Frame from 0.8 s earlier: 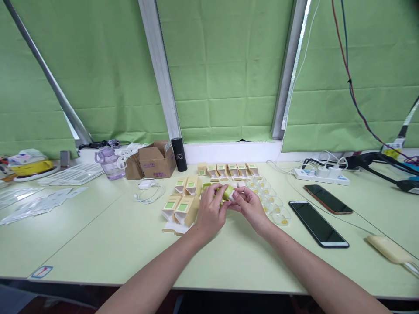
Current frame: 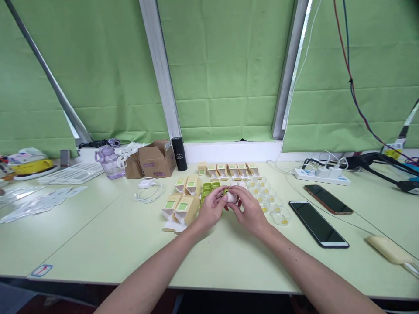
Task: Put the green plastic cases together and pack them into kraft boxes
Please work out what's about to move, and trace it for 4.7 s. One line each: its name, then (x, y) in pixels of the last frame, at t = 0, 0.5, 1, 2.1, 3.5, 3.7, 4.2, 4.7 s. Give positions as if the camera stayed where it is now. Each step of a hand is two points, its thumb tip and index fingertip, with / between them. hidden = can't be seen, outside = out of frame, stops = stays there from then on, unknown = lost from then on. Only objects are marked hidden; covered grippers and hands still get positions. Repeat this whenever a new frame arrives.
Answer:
green plastic case lid: (227, 194) (226, 194) (225, 194) (226, 195) (230, 191) (231, 193) (231, 181) (215, 178)
white plastic insert: (231, 198) (230, 197) (229, 197) (229, 198) (234, 187) (234, 188) (227, 184) (220, 180)
left hand: (230, 196)/(230, 187) (230, 194)/(231, 188) (231, 197)/(229, 188) (234, 198)/(232, 187) (220, 196)/(225, 184) (221, 197)/(233, 187) (230, 188)/(230, 176) (218, 180)/(216, 186)
right hand: (230, 202)/(226, 192) (230, 201)/(224, 192) (232, 201)/(225, 193) (233, 202)/(225, 192) (235, 191)/(235, 186) (235, 189)/(234, 188) (248, 180)/(240, 184) (271, 183)/(268, 185)

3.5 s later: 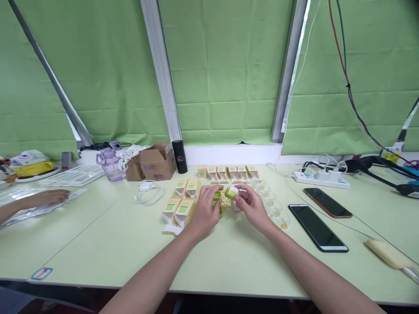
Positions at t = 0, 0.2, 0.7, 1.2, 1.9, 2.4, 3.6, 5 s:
green plastic case lid: (230, 194) (231, 196) (230, 184) (215, 180) (211, 183) (212, 184) (212, 184) (220, 187)
white plastic insert: (234, 190) (233, 191) (227, 187) (220, 183) (217, 182) (217, 183) (217, 183) hidden
clear plastic case base with yellow sticker: (281, 222) (281, 222) (281, 222) (281, 222) (252, 223) (232, 220) (229, 195) (225, 196)
left hand: (220, 199)/(225, 187) (221, 200)/(232, 190) (229, 191)/(230, 179) (218, 183)/(216, 189) (213, 182)/(215, 189) (213, 183)/(215, 190) (213, 183)/(213, 193) (222, 189)/(222, 186)
right hand: (234, 194)/(234, 189) (235, 192)/(233, 191) (247, 183)/(240, 187) (270, 186)/(268, 188) (266, 228)/(259, 230) (236, 225)/(233, 209) (234, 190)/(236, 188) (231, 195)/(233, 189)

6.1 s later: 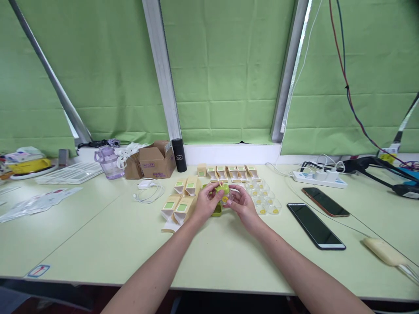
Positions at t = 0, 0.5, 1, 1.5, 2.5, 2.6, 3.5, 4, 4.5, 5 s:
green plastic case lid: (223, 188) (225, 190) (228, 189) (229, 189) (228, 188) (228, 189) (233, 212) stops
clear plastic case base with yellow sticker: (225, 196) (225, 197) (227, 195) (229, 195) (228, 193) (228, 194) (234, 220) stops
left hand: (225, 190)/(223, 183) (227, 190)/(225, 184) (227, 195)/(224, 184) (227, 194)/(225, 185) (230, 196)/(225, 183) (231, 199)/(226, 184) (236, 224)/(236, 211) (235, 228)/(236, 211) (212, 185)/(214, 181) (221, 179)/(217, 183)
right hand: (225, 200)/(230, 188) (225, 201)/(230, 188) (228, 195)/(233, 187) (232, 192)/(233, 186) (232, 193)/(238, 183) (230, 196)/(238, 183) (243, 188)/(241, 181) stops

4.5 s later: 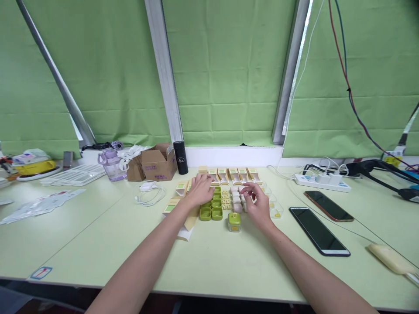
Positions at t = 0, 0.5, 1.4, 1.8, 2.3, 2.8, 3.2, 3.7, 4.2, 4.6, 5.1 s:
small kraft box with green label: (213, 174) (213, 173) (218, 163) (235, 175) (245, 177) (237, 185) (231, 197) (227, 194) (221, 193) (224, 185) (222, 185)
left hand: (213, 188)/(215, 183) (223, 181)/(219, 186) (215, 181)/(216, 174) (225, 213)/(229, 197) (220, 206)/(224, 198) (228, 196)/(225, 182) (219, 200)/(224, 188) (220, 200)/(221, 195) (222, 201)/(218, 186) (221, 195)/(217, 180) (218, 190)/(210, 178)
right hand: (245, 193)/(242, 186) (245, 193)/(242, 187) (243, 193)/(241, 187) (242, 182)/(240, 185) (243, 186)/(240, 181) (239, 198)/(236, 189) (243, 200)/(239, 184) (242, 199)/(239, 188) (242, 199)/(238, 188) stops

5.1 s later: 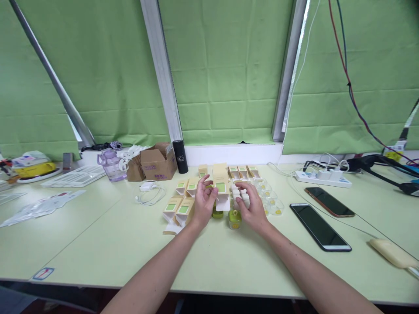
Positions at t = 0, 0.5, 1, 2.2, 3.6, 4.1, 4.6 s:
small kraft box with green label: (221, 182) (224, 184) (228, 185) (227, 186) (232, 184) (229, 185) (227, 186)
left hand: (218, 187)/(210, 176) (220, 188)/(213, 179) (222, 195)/(221, 182) (225, 195)/(224, 186) (236, 211)/(228, 181) unknown

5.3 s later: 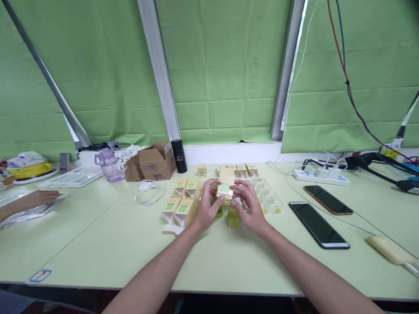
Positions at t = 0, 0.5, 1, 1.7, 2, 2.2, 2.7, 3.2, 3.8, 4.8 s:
green plastic case lid: (233, 215) (233, 215) (233, 215) (233, 215) (233, 215) (233, 215) (233, 215) (233, 215) (233, 215) (261, 178)
clear plastic case base with yellow sticker: (234, 224) (234, 224) (234, 224) (234, 224) (234, 224) (234, 224) (234, 224) (234, 224) (233, 223) (257, 182)
small kraft box with green label: (226, 186) (227, 184) (227, 184) (227, 183) (227, 183) (225, 182) (228, 181) (223, 182) (222, 185) (238, 205)
right hand: (232, 200)/(230, 189) (233, 197)/(232, 187) (233, 197)/(232, 188) (234, 196)/(231, 190) (233, 196)/(231, 189) (230, 197)/(230, 187) (232, 199)/(232, 182) (232, 206)/(225, 190) (233, 222)/(232, 215) (260, 180)/(261, 173)

